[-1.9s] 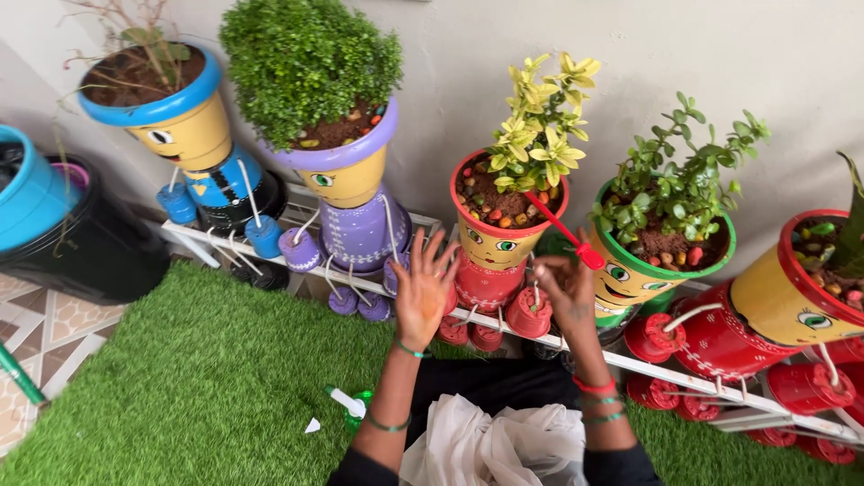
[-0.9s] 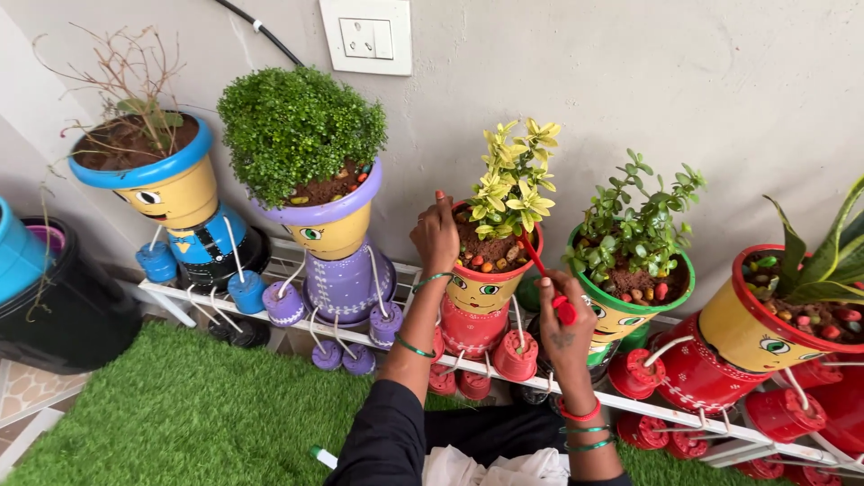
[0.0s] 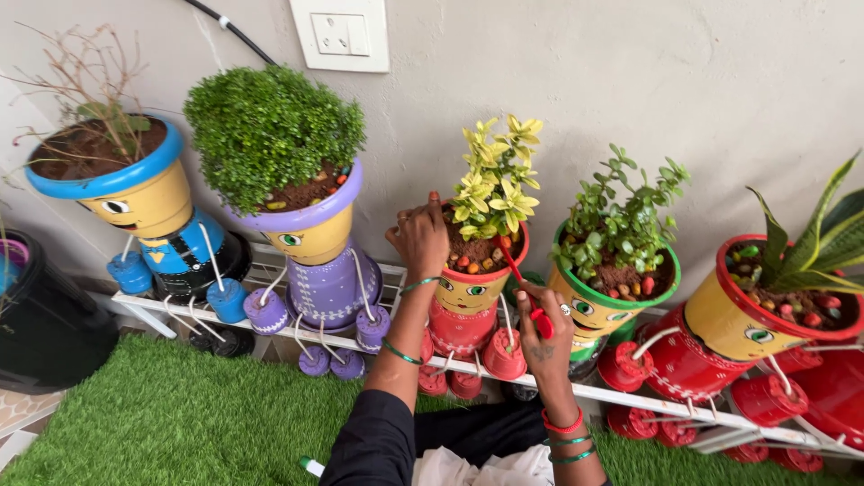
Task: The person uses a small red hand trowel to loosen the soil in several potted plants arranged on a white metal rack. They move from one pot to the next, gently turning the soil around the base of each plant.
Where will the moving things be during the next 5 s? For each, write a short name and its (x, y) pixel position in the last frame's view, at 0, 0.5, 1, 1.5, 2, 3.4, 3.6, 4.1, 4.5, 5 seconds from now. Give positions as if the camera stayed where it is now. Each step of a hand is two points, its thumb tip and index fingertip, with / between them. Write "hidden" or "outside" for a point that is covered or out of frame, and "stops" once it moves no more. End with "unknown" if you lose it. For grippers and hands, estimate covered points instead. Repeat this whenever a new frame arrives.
small red hand trowel: (520, 281) (639, 355) (697, 319) (701, 316) (709, 315) (684, 306) (694, 314) (710, 314) (707, 315) (701, 315)
left hand: (436, 199)/(441, 214) (430, 200)/(434, 215) (536, 340)/(531, 325) outside outside outside outside outside (629, 366)/(621, 326) (626, 349)/(616, 311)
right hand: (523, 294)/(525, 288) (666, 394)/(662, 379) (698, 336)/(702, 328) (701, 332)/(707, 331) (707, 327)/(711, 324) (692, 325)/(693, 323) (697, 325)/(700, 324) (709, 325)/(715, 318) (710, 328)/(715, 320) (703, 332)/(708, 323)

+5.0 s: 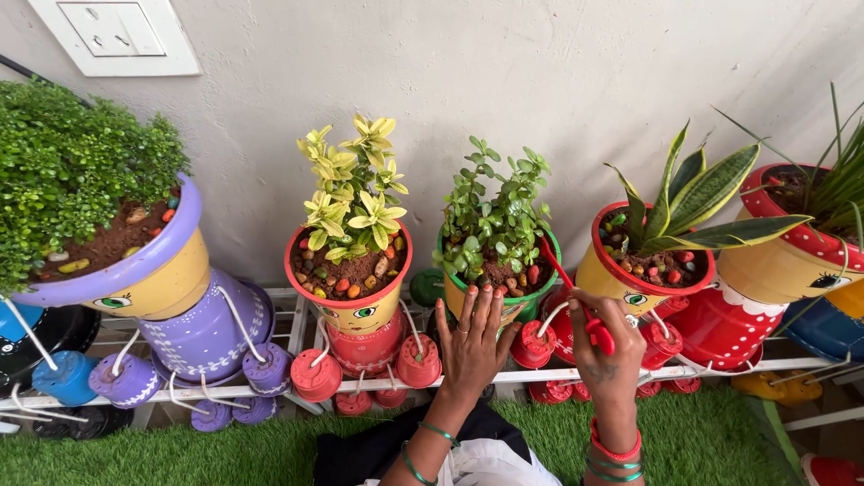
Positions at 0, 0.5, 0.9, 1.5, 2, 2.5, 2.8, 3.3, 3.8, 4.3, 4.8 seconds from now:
small red hand trowel: (570, 285) (566, 281) (577, 294) (563, 295) (565, 299) (565, 299) (566, 294) (577, 302) (563, 292) (560, 286) (568, 283)

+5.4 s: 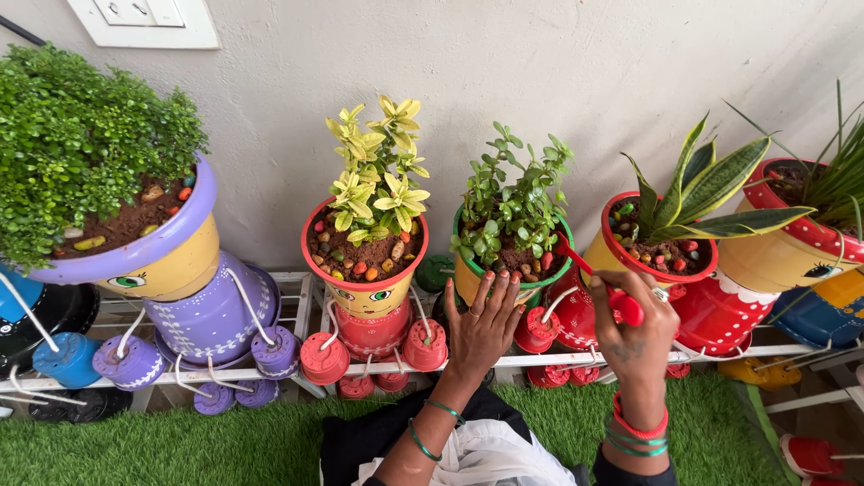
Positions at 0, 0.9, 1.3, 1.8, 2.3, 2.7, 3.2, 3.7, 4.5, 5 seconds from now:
small red hand trowel: (591, 273) (593, 285) (589, 288) (588, 288) (575, 289) (574, 288) (582, 292) (580, 277) stops
right hand: (597, 276)/(601, 278) (602, 288)/(603, 291) (596, 291)/(598, 293) (593, 288)/(596, 288) (589, 292)/(589, 291) (588, 290)/(588, 287) (590, 294)/(590, 289) (583, 288)/(584, 279) (574, 285)/(577, 274) (573, 289)/(577, 278)

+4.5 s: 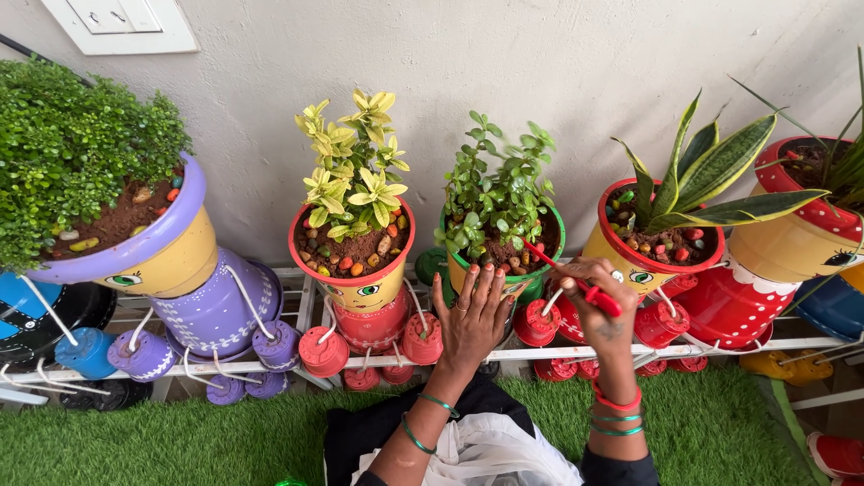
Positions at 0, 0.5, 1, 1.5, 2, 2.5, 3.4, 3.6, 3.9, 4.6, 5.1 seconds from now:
small red hand trowel: (562, 271) (559, 272) (563, 281) (574, 292) (540, 286) (554, 283) stops
left hand: (510, 301)/(502, 272) (509, 299)/(502, 271) (509, 299)/(501, 270) (510, 300)/(502, 271) (508, 305)/(495, 270) (484, 285)/(472, 262) (439, 222)/(432, 222) (439, 222)/(433, 226) (444, 229)/(438, 229) (456, 237)/(446, 236) (429, 229)/(422, 229)
right hand: (560, 277)/(561, 266) (557, 281)/(560, 270) (562, 289)/(564, 279) (587, 307)/(585, 301) (555, 305)/(552, 289) (566, 301)/(564, 285) (580, 306)/(578, 293) stops

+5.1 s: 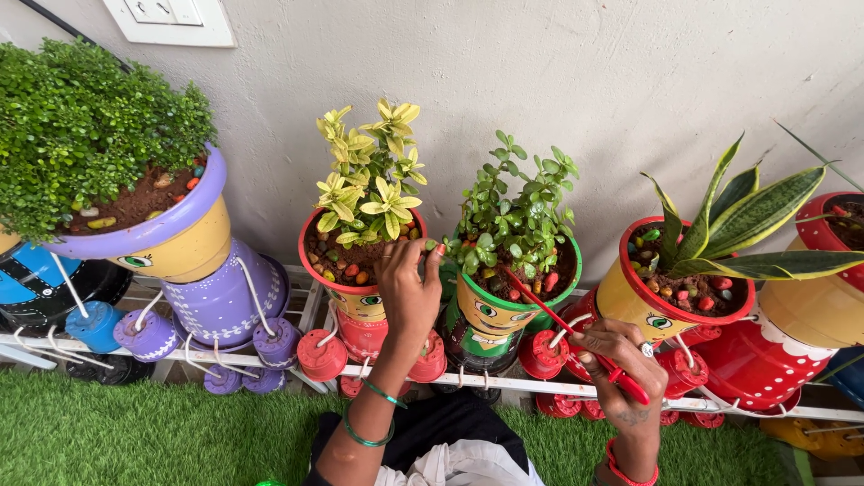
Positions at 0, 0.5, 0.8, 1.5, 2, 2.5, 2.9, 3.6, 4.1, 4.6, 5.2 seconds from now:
small red hand trowel: (563, 325) (549, 326) (561, 328) (581, 335) (609, 332) (610, 320) (602, 323) (605, 326) (608, 328) (607, 324) (593, 308)
left hand: (438, 250)/(431, 249) (441, 249)/(431, 251) (460, 258)/(451, 251) (455, 275)/(448, 250) (501, 303)/(496, 297) (518, 336)/(513, 304) (494, 301)/(481, 276) (475, 254)/(469, 247) (463, 246)/(459, 245) (520, 325)/(515, 310) (512, 335)/(522, 314)
right hand: (580, 347)/(580, 337) (564, 344)/(562, 331) (578, 349)/(577, 334) (591, 354)/(595, 342) (621, 350)/(623, 342) (615, 333)/(618, 328) (609, 337)/(613, 330) (614, 342)/(618, 338) (618, 342)/(622, 337) (614, 339)/(620, 332) (595, 324)/(601, 315)

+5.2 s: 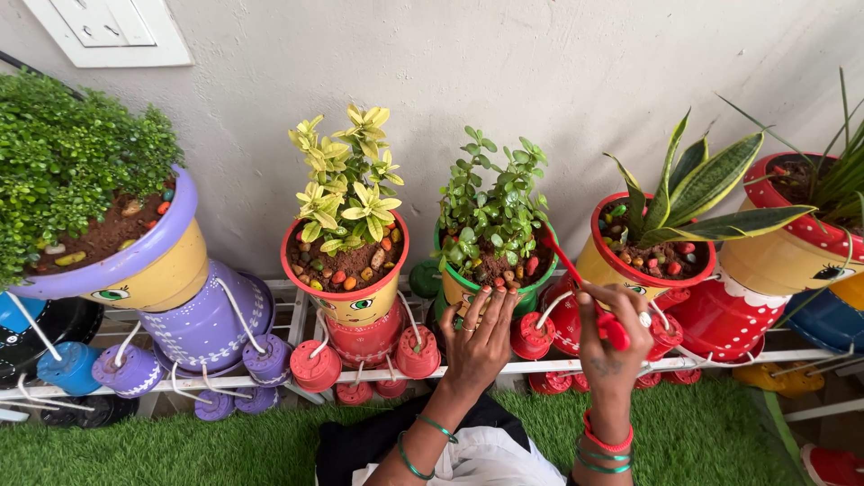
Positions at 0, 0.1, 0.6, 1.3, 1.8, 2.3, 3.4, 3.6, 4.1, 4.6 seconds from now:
small red hand trowel: (578, 279) (571, 280) (582, 286) (584, 287) (584, 288) (586, 288) (586, 289) (574, 277) (536, 283) (536, 285)
left hand: (504, 316)/(511, 295) (504, 317)/(512, 295) (485, 273)/(473, 249) (439, 190)/(436, 177) (442, 194)/(437, 181) (428, 189)/(432, 179) (433, 185)/(433, 176) (433, 188)/(433, 176) (433, 192)/(431, 179) (440, 205)/(449, 185)
right hand: (581, 294)/(586, 285) (577, 294)/(582, 286) (584, 296)/(591, 288) (589, 307)/(596, 295) (589, 308)/(596, 296) (590, 309)/(596, 298) (592, 311)/(599, 300) (571, 305)/(578, 291) (536, 311)/(537, 274) (528, 306)/(529, 275)

